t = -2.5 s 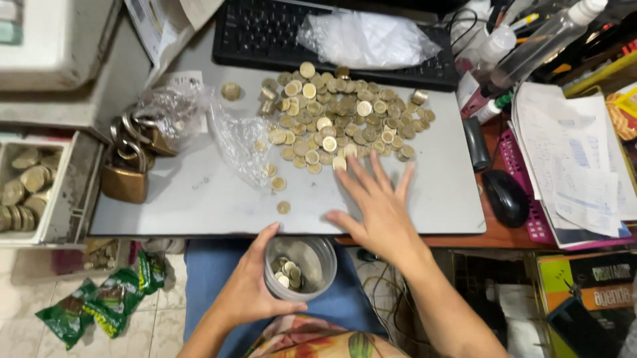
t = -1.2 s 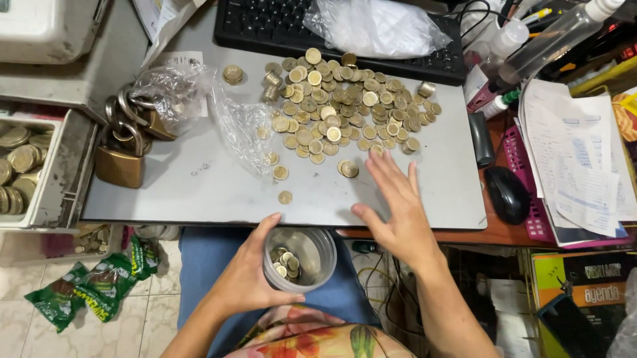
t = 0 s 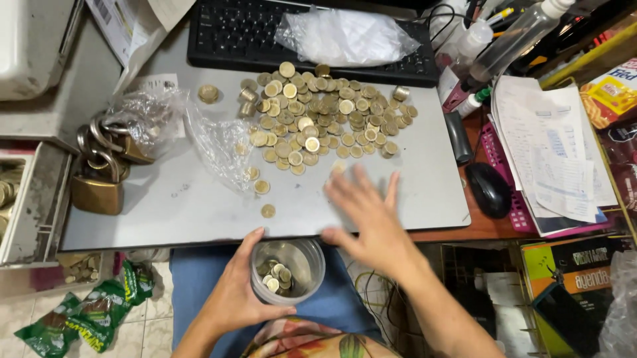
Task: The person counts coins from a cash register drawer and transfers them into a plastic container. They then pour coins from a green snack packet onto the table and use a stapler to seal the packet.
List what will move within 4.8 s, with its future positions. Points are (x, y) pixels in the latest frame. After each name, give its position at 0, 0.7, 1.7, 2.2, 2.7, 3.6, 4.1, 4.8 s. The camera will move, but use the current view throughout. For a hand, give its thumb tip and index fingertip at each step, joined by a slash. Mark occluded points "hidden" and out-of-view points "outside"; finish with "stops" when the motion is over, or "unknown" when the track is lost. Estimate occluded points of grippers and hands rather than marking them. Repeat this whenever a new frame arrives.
small stack of coins: (389, 150) (389, 150) (389, 150) (389, 150) (389, 150) (389, 150) (418, 155) (344, 218)
right hand: (323, 231)/(321, 185) (364, 195)/(364, 164) (347, 203)/(349, 176) (366, 168)/(388, 130) (360, 173)/(381, 125) (352, 217)/(355, 173) (401, 165)/(432, 131) (342, 228)/(373, 208)

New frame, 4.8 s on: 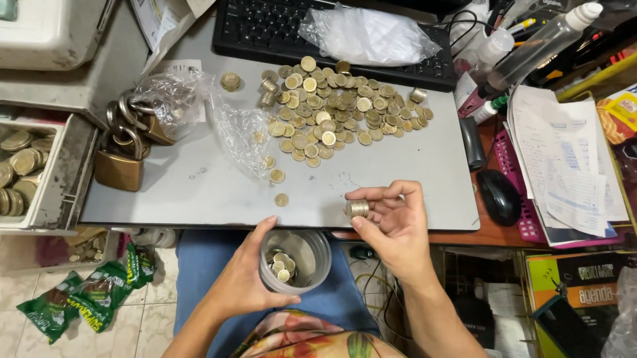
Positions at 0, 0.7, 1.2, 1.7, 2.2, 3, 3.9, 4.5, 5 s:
small stack of coins: (357, 209) (347, 207) (344, 207) (343, 208) (341, 209) (362, 105) (312, 233) hidden hidden
small stack of coins: (267, 99) (267, 99) (267, 99) (267, 99) (267, 99) (267, 99) (267, 99) (266, 100) (346, 171)
right hand: (354, 219)/(387, 201) (346, 217)/(371, 202) (344, 216)/(366, 202) (343, 217)/(365, 202) (344, 216)/(363, 203) (356, 125)/(353, 101) (317, 245)/(325, 218) (270, 109)/(255, 99) (343, 183)/(339, 163)

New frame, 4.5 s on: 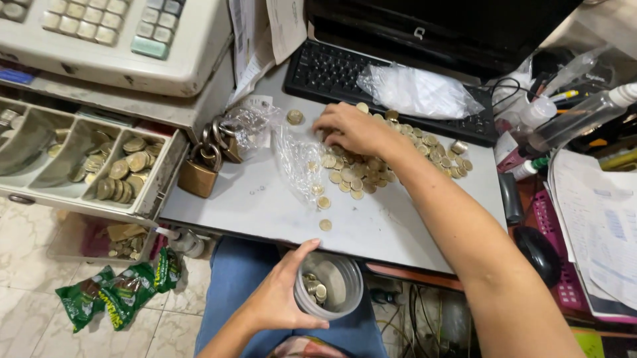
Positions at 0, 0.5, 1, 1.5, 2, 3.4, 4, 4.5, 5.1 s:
clear round plastic container: (328, 284) (329, 285) (330, 286) (330, 285) (326, 285) (344, 310) (330, 289) stops
short stack of gold coins: (295, 117) (295, 117) (295, 117) (295, 117) (295, 117) (354, 276) hidden hidden hidden
small stack of coins: (322, 134) (389, 205) (392, 242) hidden hidden hidden hidden hidden hidden
small stack of coins: (330, 123) (330, 123) (330, 123) (374, 242) hidden hidden hidden hidden hidden
left hand: (323, 328)/(316, 242) (324, 329)/(315, 244) (326, 332)/(313, 241) (328, 329)/(307, 237) (325, 329)/(312, 240) outside/(348, 271) (331, 336)/(300, 242) (328, 327)/(310, 241) (330, 327)/(309, 240)
right hand: (325, 142)/(313, 132) (384, 215)/(383, 197) (388, 252)/(384, 231) (359, 247)/(352, 234) (289, 132)/(280, 99) (358, 289)/(385, 252) (406, 161)/(411, 139) (375, 196)/(367, 189) (377, 180)/(379, 148)

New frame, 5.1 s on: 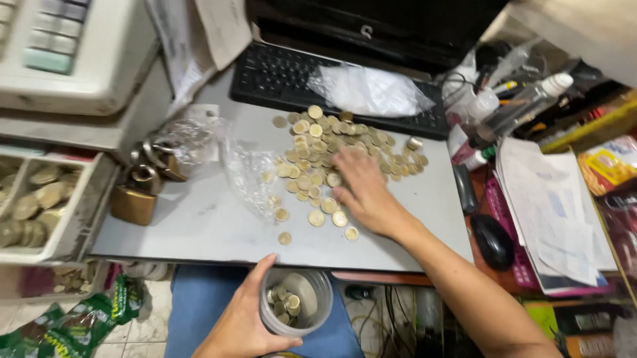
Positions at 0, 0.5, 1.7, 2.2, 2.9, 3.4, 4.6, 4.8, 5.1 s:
small stack of coins: (413, 144) (413, 144) (403, 223) (376, 237) (345, 267) (321, 293) hidden hidden hidden
right hand: (332, 189)/(332, 154) (399, 181)/(391, 162) (410, 231)/(415, 203) (381, 251)/(407, 228) (342, 281)/(370, 258) (325, 304)/(345, 272) (331, 281)/(342, 241) (322, 284)/(333, 227) (320, 323)/(323, 274)

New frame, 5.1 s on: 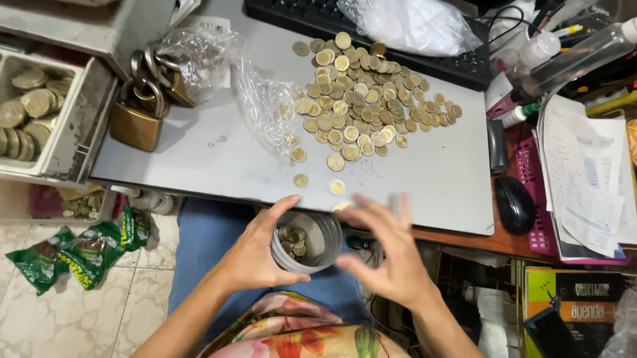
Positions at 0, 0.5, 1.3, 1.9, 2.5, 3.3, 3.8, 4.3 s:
right hand: (336, 263)/(342, 216) (323, 238)/(330, 190) (322, 264)/(318, 228) (340, 237)/(345, 193) (344, 202)/(362, 147) (366, 190)/(383, 142) (372, 183)/(380, 145) (419, 140)/(442, 100)

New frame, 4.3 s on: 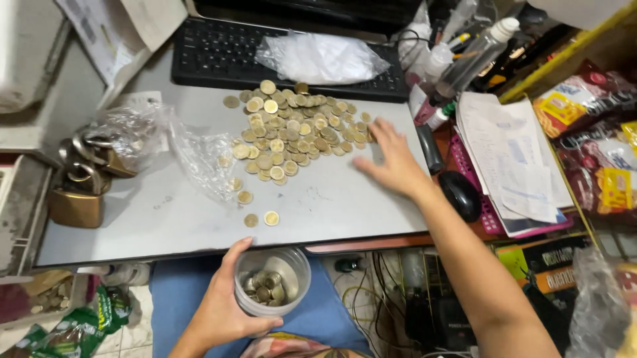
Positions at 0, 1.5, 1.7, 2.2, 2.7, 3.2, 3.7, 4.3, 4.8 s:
right hand: (350, 160)/(366, 121) (300, 269)/(311, 206) (294, 299)/(289, 255) (303, 260)/(298, 207) (303, 213)/(322, 159) (269, 238)/(269, 183) (288, 275)/(279, 255) (273, 214)/(260, 179) (284, 274)/(277, 232)

